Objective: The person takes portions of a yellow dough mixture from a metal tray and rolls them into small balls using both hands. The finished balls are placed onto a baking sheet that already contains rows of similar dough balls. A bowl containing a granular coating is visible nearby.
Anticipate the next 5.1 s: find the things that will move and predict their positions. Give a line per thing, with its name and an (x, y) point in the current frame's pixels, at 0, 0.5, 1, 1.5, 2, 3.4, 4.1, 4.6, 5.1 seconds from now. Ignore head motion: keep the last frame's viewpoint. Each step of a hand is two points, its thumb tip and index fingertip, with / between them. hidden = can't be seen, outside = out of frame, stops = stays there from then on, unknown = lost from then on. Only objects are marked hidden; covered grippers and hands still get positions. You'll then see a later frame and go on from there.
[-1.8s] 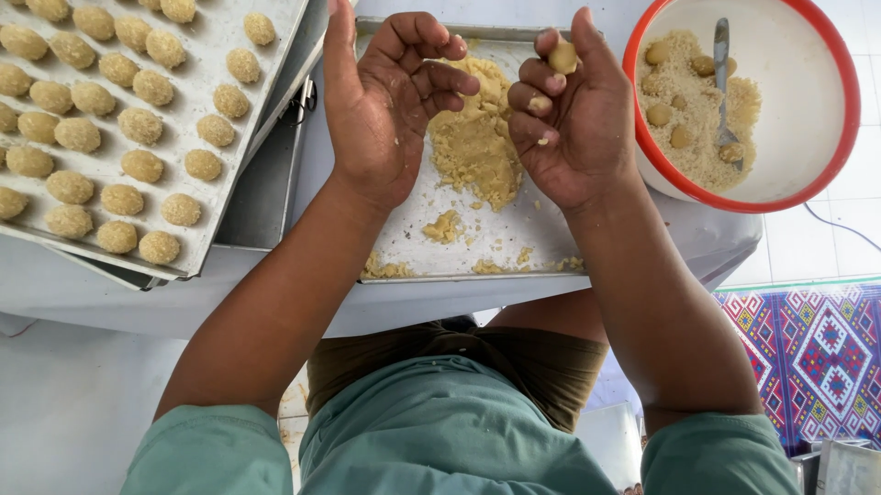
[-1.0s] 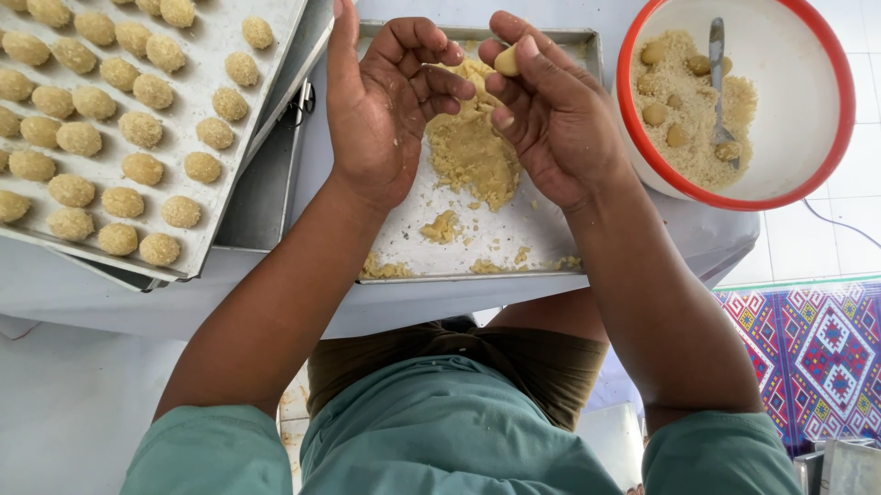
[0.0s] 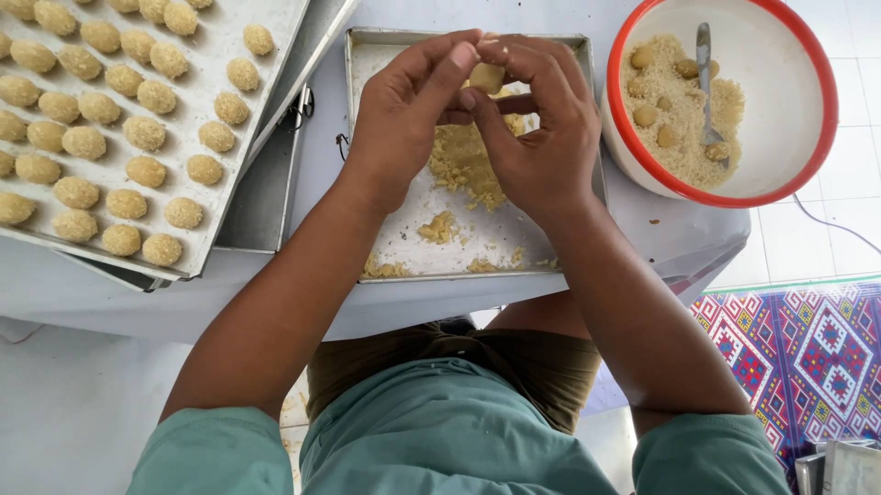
small yellow dough ball: (486, 77) (489, 68) (485, 52) (488, 58) (485, 61) (479, 56) (475, 55) (471, 56) (468, 54)
left hand: (466, 55)/(483, 39) (483, 75)/(484, 56) (479, 74)/(476, 26) (493, 84)/(487, 38) (494, 85)/(488, 46) (486, 79)/(475, 39) (486, 77)/(470, 38) stops
right hand: (474, 85)/(485, 51) (489, 86)/(503, 42) (498, 71)/(507, 34) (505, 69)/(510, 43) (509, 72)/(503, 52) (541, 86)/(495, 21) (532, 90)/(491, 25) (520, 96)/(486, 27) (515, 100)/(483, 27)

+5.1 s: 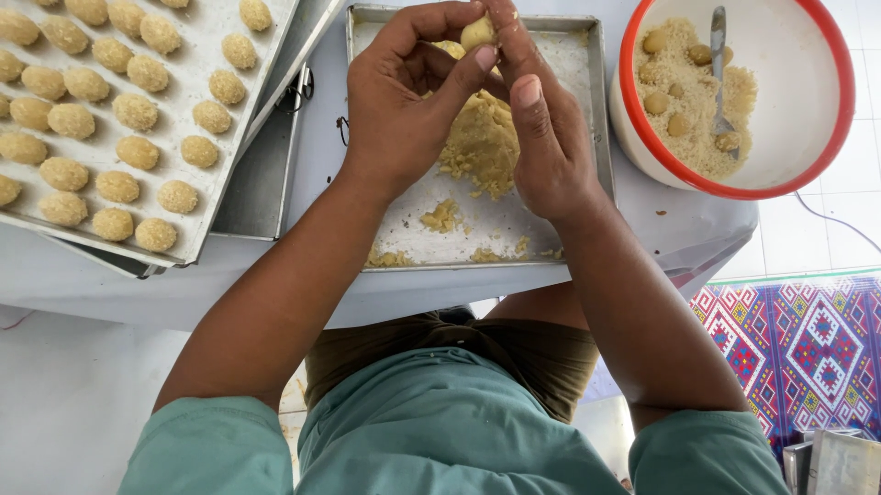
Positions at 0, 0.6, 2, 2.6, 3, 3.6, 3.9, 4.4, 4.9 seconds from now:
small yellow dough ball: (478, 33) (477, 31) (474, 34) (495, 40) (498, 41) (500, 45) (502, 46) (505, 52) (474, 31)
left hand: (491, 54)/(476, 15) (487, 49)/(476, 12) (484, 50)/(476, 20) (490, 61)/(495, 18) (490, 58)/(494, 25) (490, 59)/(499, 32) (494, 59)/(501, 36) (492, 60)/(500, 42) (466, 35)/(471, 12)
right hand: (528, 83)/(494, 4) (528, 83)/(501, 6) (502, 63)/(511, 24) (508, 56)/(513, 31) (506, 59)/(512, 28) (501, 65)/(505, 33) (512, 64)/(509, 34) (516, 61)/(516, 52) (516, 54)/(513, 27)

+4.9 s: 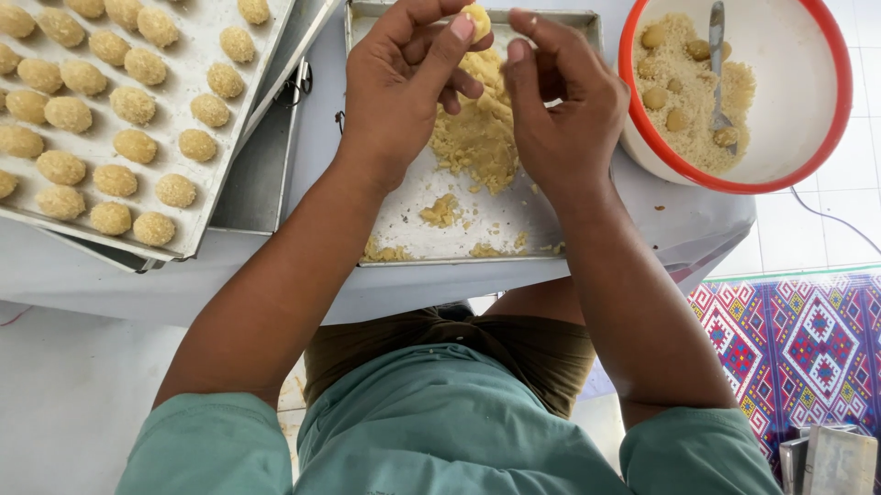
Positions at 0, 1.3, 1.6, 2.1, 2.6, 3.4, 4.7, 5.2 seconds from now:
small yellow dough ball: (475, 22) (499, 35) (503, 36) (504, 37) (511, 44) (501, 37) (503, 36) (501, 46)
left hand: (468, 26)/(472, 3) (481, 42)/(493, 18) (487, 46)/(494, 22) (493, 59)/(490, 32) (508, 66)/(507, 27) (493, 58)/(487, 26) (486, 50)/(490, 22) (484, 52)/(497, 28)
right hand: (518, 45)/(514, 19) (503, 55)/(517, 25) (509, 54)/(528, 23) (509, 56)/(522, 33) (531, 50)/(527, 30) (507, 61)/(522, 34) (515, 56)/(521, 36) (503, 63)/(522, 50)

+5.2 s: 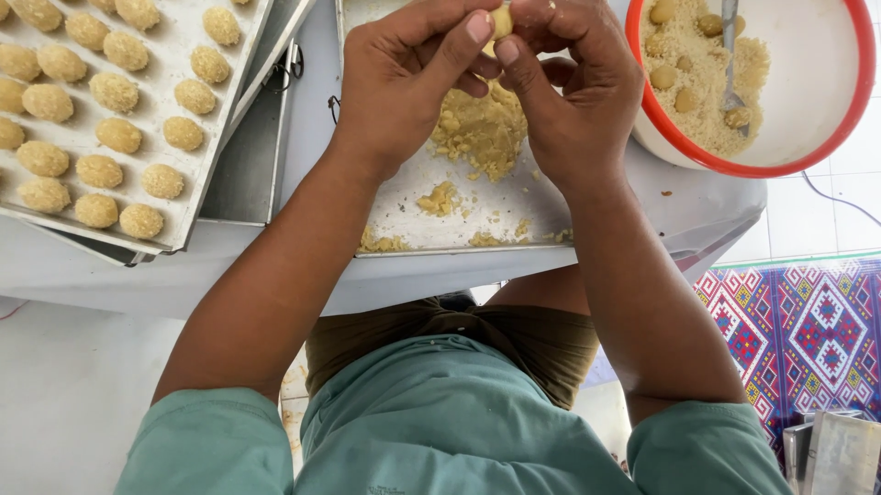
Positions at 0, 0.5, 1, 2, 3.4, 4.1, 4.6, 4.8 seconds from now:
small yellow dough ball: (498, 22) (500, 23) (475, 13) (507, 18) hidden (475, 41) (481, 36) (474, 37)
left hand: (480, 29)/(494, 3) (482, 33)/(499, 5) (461, 7)/(476, 8) (483, 34)/(496, 6) (494, 38)/(497, 25) (469, 21)/(481, 37) (502, 49)/(479, 35) (507, 43)/(451, 41)
right hand: (501, 40)/(521, 26) (494, 41)/(523, 29) (541, 29)/outside (521, 32)/(523, 28) (555, 34)/(543, 61) (554, 36)/(542, 66) (549, 38)/(525, 51) (546, 40)/(524, 51)

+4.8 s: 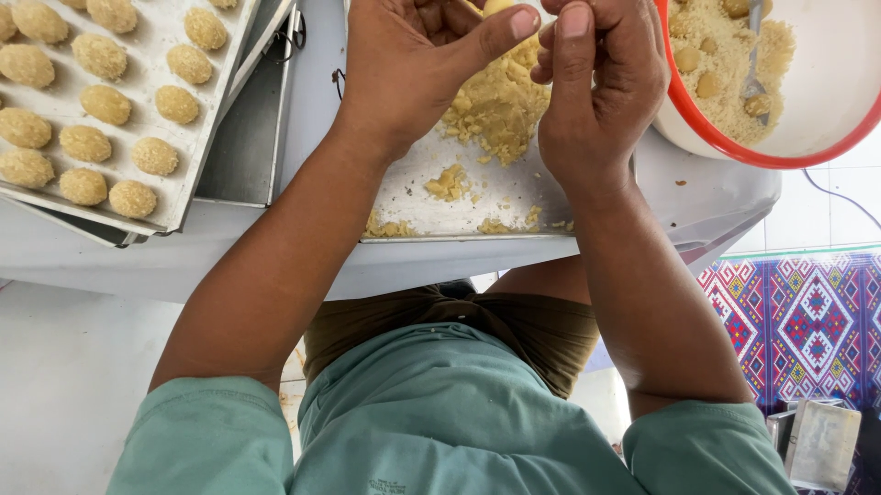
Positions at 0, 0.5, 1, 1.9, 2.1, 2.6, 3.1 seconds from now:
small yellow dough ball: (500, 7) (503, 8) (514, 8) (535, 10) (535, 8) (516, 4) (500, 1)
left hand: (535, 15)/(474, 10) outside (521, 10)/outside (521, 14)/outside (524, 12)/(506, 12) outside/(500, 6) outside/(500, 5)
right hand: (582, 11)/(554, 24) (521, 22)/(538, 20) (517, 23)/(537, 22) (551, 20)/(551, 28) (551, 21)/(540, 31) (565, 22)/(559, 26) (580, 28)/(570, 41)

